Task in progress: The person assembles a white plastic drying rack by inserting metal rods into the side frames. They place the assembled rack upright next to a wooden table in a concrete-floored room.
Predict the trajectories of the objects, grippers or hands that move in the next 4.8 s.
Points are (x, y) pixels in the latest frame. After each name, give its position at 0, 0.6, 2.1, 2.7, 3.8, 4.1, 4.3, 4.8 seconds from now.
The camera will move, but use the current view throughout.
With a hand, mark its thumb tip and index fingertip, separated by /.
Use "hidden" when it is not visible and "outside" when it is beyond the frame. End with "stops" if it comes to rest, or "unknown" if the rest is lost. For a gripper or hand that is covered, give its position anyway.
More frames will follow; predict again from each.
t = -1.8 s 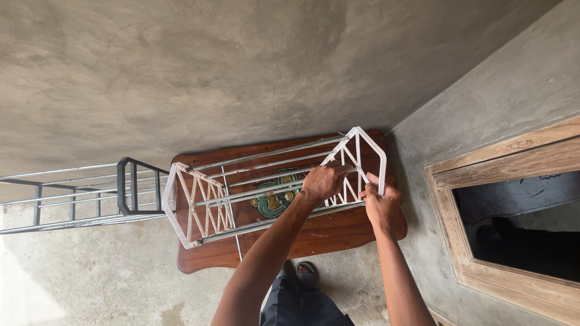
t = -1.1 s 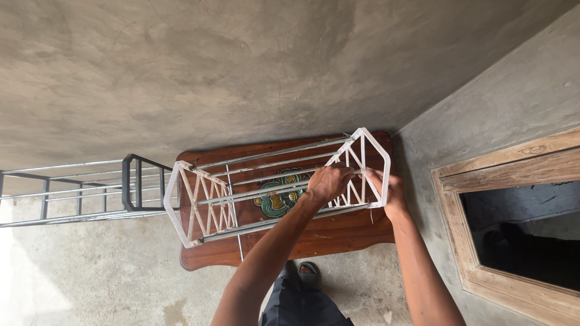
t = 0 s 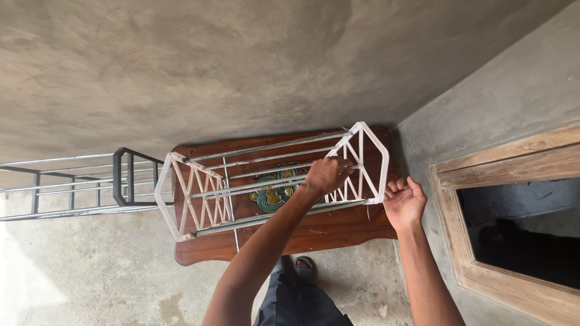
white plastic rack with metal rods: (276, 186) (284, 175) (284, 175) (284, 175) (290, 186) (290, 187) (289, 188) (287, 192)
metal rod: (231, 205) (231, 205) (285, 247) (286, 230) (290, 200) (289, 194) stops
left hand: (351, 171)/(350, 165) (302, 260)/(296, 262) (308, 315)/(308, 315) (246, 271)/(242, 265) (219, 207)/(217, 197) stops
right hand: (410, 177)/(404, 188) (383, 228)/(385, 222) (285, 256)/(288, 250) (305, 246)/(306, 242) (269, 202)/(268, 196) (271, 198)/(272, 197) (271, 198)/(273, 198) (271, 200)/(269, 196)

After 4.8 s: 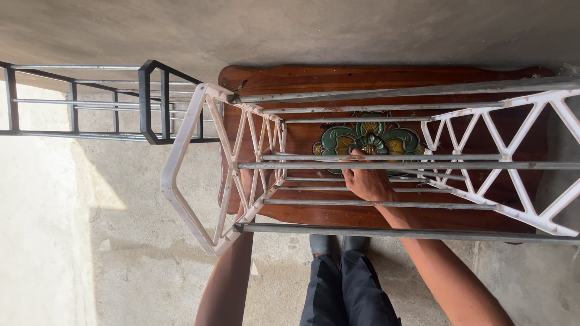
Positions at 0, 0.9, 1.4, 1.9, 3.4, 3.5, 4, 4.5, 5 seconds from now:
white plastic rack with metal rods: (372, 161) (376, 167) (375, 167) (372, 162) (332, 163) (331, 163) (333, 165) (329, 166) (343, 151)
metal rod: (373, 164) (369, 147) (366, 148) (358, 148) (347, 153) (347, 152) (348, 152) (344, 152) hidden
left hand: (278, 162)/(274, 150) (271, 164)/(267, 154) (255, 169)/(252, 167) (233, 181)/(233, 186) (412, 159)/(417, 149) (414, 160)/(418, 150) (419, 156)/(421, 150) (415, 155)/(419, 146) (398, 196)/(403, 171)
right hand: (343, 166)/(341, 160) (315, 152)/(321, 155) (309, 152)/(321, 159) (309, 156)/(307, 142) (449, 157)/(446, 144) (447, 155)/(444, 144) (437, 152)/(436, 145) (433, 149)/(434, 144) (444, 148)/(442, 139)

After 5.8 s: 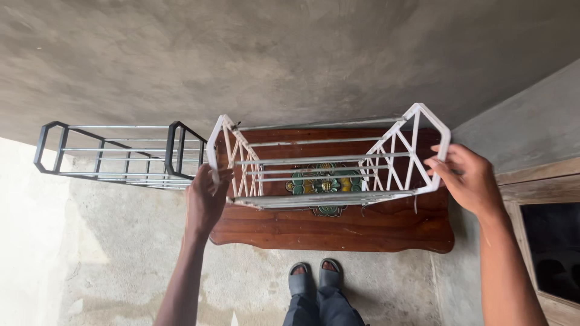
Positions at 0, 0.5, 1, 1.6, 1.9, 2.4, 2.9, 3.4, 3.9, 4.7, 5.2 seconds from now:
white plastic rack with metal rods: (319, 168) (310, 148) (289, 153) (388, 161) (415, 163) (446, 176) (419, 160) (385, 138) (376, 131) (358, 140) (296, 165)
left hand: (228, 176)/(223, 165) (223, 145)/(211, 136) (197, 136)/(186, 126) (308, 140)/(299, 128) (337, 136)/(330, 124) (361, 132)/(361, 105) (336, 122)/(334, 103) (307, 132)/(301, 116) (297, 123)/(292, 105) (283, 141)/(269, 113) (220, 175)/(207, 152)
right hand: (434, 164)/(435, 151) (413, 129)/(417, 123) (387, 125)/(394, 121) (514, 147)/(515, 141) (549, 162)/(549, 156) (571, 221)/(570, 216) (540, 179)/(543, 172) (499, 123)/(503, 118) (483, 113)/(495, 104) (459, 134)/(475, 112) (399, 152)/(407, 145)

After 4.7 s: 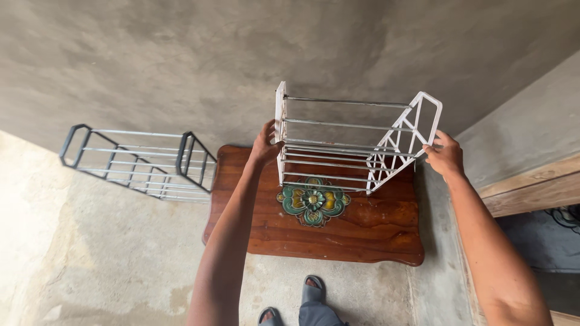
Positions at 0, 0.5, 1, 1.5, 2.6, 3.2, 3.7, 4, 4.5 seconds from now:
white plastic rack with metal rods: (344, 147) (285, 166) (230, 219) (97, 277) (94, 250) (148, 218) (152, 216) (147, 226) (115, 247)
left hand: (283, 144)/(273, 120) (229, 167)/(220, 147) (174, 191)/(174, 186) (47, 259)/(42, 252) (89, 267)/(81, 251) (133, 247)/(138, 231) (139, 244)/(144, 224) (137, 253)/(138, 234) (117, 283)/(116, 269)
right hand: (424, 147)/(436, 130) (376, 157)/(382, 152) (346, 205)/(352, 197) (224, 234)/(229, 224) (199, 248)/(204, 247) (219, 237)/(223, 236) (224, 234)/(230, 234) (221, 248)/(233, 242) (184, 291)/(194, 276)

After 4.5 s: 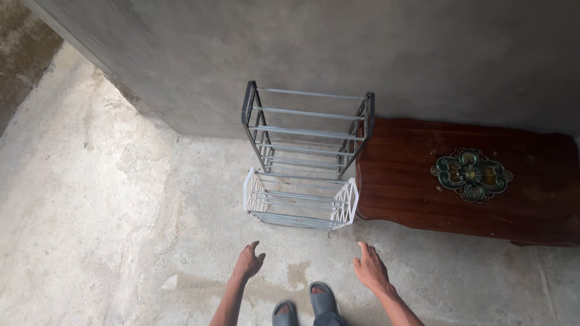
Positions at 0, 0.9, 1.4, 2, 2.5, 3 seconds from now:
left hand: (266, 252)/(259, 237) (298, 265)/(295, 238) (302, 236)/(297, 210) (316, 231)/(311, 245) (340, 243)/(333, 253) (331, 211)/(323, 193)
right hand: (358, 259)/(363, 243) (367, 268)/(373, 249) (367, 248)/(373, 224) (375, 244)/(376, 230) (366, 242)/(374, 252) (410, 223)/(408, 213)

